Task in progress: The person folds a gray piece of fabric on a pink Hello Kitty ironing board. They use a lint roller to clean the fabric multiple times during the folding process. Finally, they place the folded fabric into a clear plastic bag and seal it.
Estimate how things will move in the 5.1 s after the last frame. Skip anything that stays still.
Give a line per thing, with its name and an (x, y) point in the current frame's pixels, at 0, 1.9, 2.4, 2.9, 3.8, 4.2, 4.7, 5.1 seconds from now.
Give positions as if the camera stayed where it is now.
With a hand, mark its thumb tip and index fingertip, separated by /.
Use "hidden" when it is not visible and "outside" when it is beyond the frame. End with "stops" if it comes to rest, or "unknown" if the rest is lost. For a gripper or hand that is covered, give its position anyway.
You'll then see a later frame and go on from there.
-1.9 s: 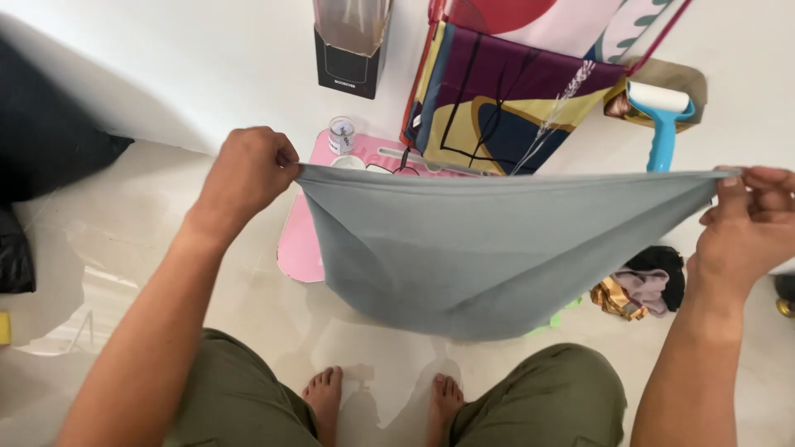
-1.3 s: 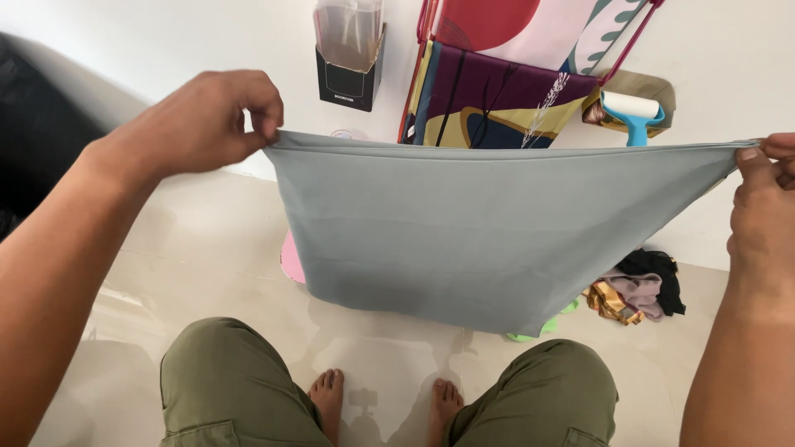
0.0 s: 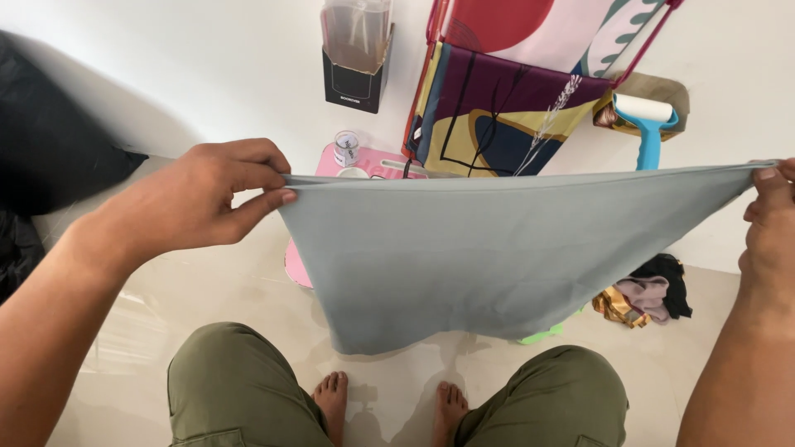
gray fabric: (472, 252) (430, 201) (437, 215) (426, 207) (413, 229) (415, 241) (413, 252) (416, 258)
left hand: (280, 197)/(280, 202) (169, 143)/(159, 132) unknown
right hand: (773, 173)/(776, 162) (426, 425)/(437, 418) (645, 153)/(652, 150) (616, 184)/(627, 177) (518, 310)/(520, 292) (505, 324)/(519, 304) (514, 331)/(515, 321) (525, 330)/(519, 325)

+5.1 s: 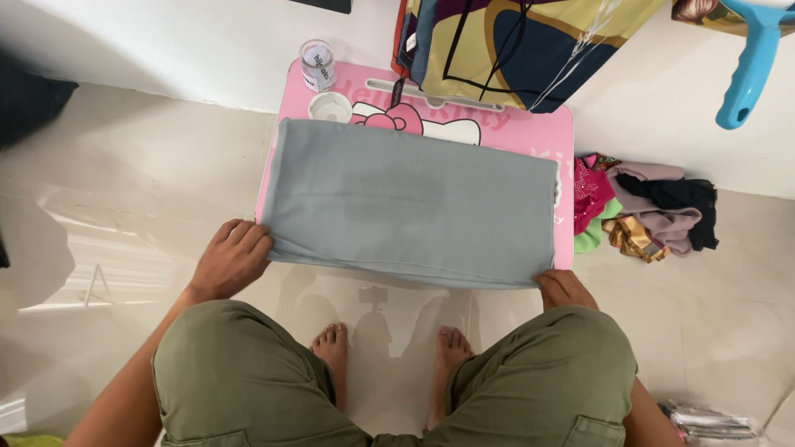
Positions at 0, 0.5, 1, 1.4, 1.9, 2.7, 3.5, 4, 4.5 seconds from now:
gray fabric: (412, 205) (417, 187) (456, 239) (450, 263) (424, 189) (427, 174) (415, 173) (425, 171) (422, 176)
left hand: (267, 247)/(263, 244) (236, 218)/(244, 205) (89, 148)/(91, 133) (172, 214)/(191, 193) (273, 113)/(279, 102) (351, 214)/(352, 165) (287, 188)/(277, 182) (301, 181)/(295, 182) (273, 218)/(255, 188)
right hand: (540, 282)/(534, 278) (600, 240)/(594, 224) (772, 211)/(770, 194) (714, 245)/(712, 229) (571, 139)/(570, 133) (487, 220)/(486, 182) (446, 181)/(442, 140) (302, 159)/(293, 131) (297, 165)/(298, 131)

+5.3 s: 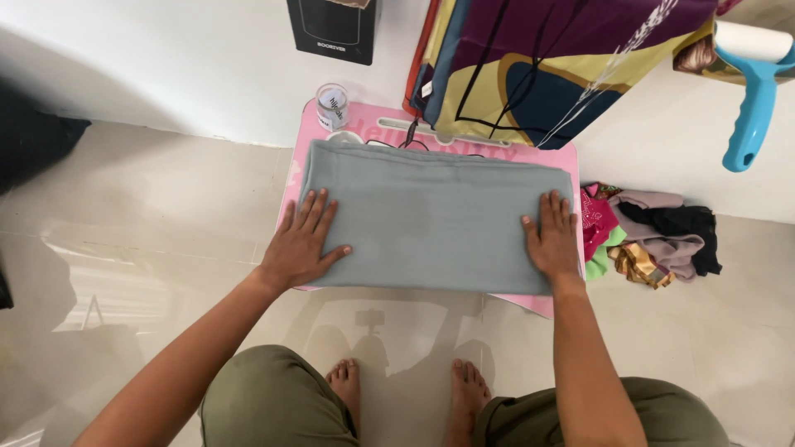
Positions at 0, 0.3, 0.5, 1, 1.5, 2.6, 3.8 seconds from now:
gray fabric: (437, 220) (437, 219) (437, 220) (439, 221) (433, 222) (420, 230) (436, 217)
blue lint roller: (757, 84) (757, 84) (757, 84) (757, 84) (757, 84) (757, 84) (538, 223)
left hand: (351, 249)/(334, 205) (372, 226)/(359, 185) (360, 212)/(341, 175) (345, 209)/(327, 174) (329, 210)/(307, 178) (314, 218)/(292, 181) (298, 253)/(262, 223)
right hand: (522, 221)/(540, 197) (483, 210)/(494, 180) (503, 201)/(522, 175) (486, 198)/(498, 170) (513, 229)/(530, 204) (584, 229)/(593, 212) (547, 276)/(564, 238)

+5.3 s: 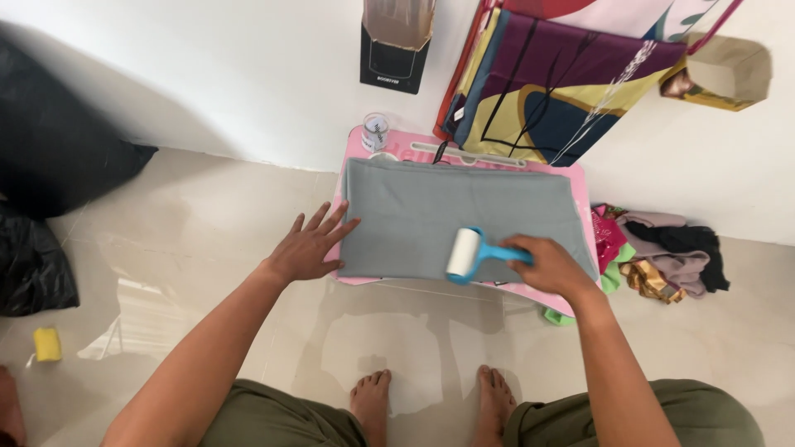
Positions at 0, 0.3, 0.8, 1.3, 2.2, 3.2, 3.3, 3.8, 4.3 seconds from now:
gray fabric: (462, 223) (458, 224) (457, 224) (456, 224) (451, 227) stops
blue lint roller: (487, 253) (466, 269) (381, 192) (425, 263) (481, 255) (467, 213) (463, 191) (513, 266) (524, 214)
left hand: (340, 264)/(354, 221) (352, 258)/(351, 228) (343, 268)/(338, 233) (340, 271)/(332, 238) (339, 266)/(325, 246) (365, 272)/(355, 229) stops
right hand: (511, 266)/(501, 249) (482, 301)/(477, 271) (380, 218)/(385, 202) (427, 291)/(431, 270) (511, 262)/(497, 248) (470, 235)/(478, 225) (468, 213)/(475, 202) (523, 286)/(528, 275) (535, 226)/(544, 218)

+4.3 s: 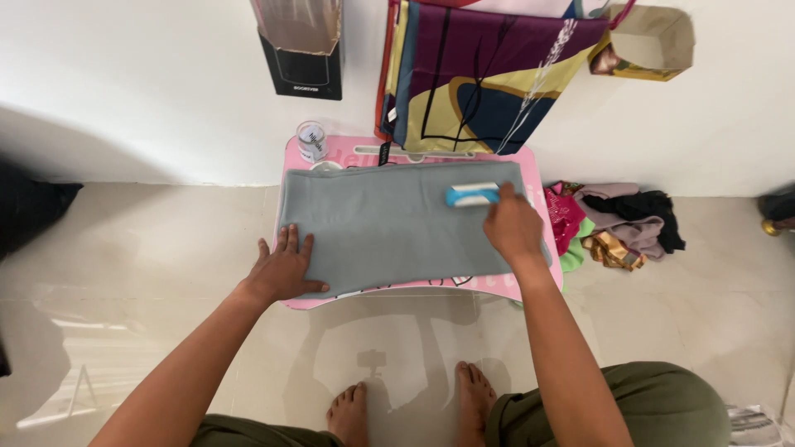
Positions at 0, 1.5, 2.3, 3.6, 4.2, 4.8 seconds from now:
blue lint roller: (482, 199) (355, 176) (312, 194) (414, 252) (575, 262) (508, 175)
left hand: (326, 286)/(307, 237) (313, 284)/(304, 237) (291, 291)/(283, 243) (290, 275)/(297, 243) (304, 270)/(294, 237) (302, 285)/(285, 257)
right hand: (494, 210)/(502, 200) (362, 200)/(364, 185) (332, 212)/(329, 189) (442, 257)/(426, 244) (593, 285)/(589, 261) (516, 195)/(520, 181)

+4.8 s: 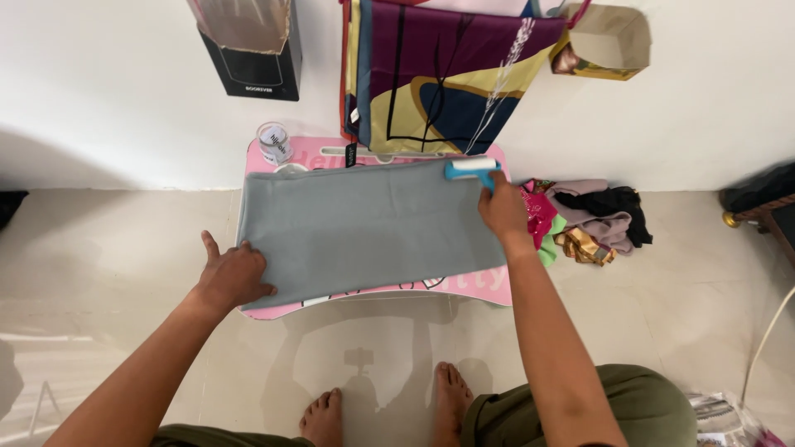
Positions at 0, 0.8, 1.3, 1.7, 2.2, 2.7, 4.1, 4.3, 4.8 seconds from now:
blue lint roller: (478, 173) (420, 172) (381, 224) (360, 199) (292, 190) (434, 210) (603, 68) stops
left hand: (268, 291)/(249, 262) (269, 289)/(259, 269) (270, 286)/(260, 270) (272, 286)/(262, 274) (276, 277)/(268, 270) (273, 278)/(260, 263) (262, 272)/(229, 273) (258, 279)/(239, 289) (259, 288)/(251, 295)
right hand: (486, 193)/(490, 179) (426, 193)/(427, 176) (386, 243)/(387, 230) (359, 217)/(364, 202) (296, 220)/(300, 197) (464, 240)/(466, 217) (576, 198)/(634, 189) (428, 251)/(434, 227) (256, 311)/(269, 263)

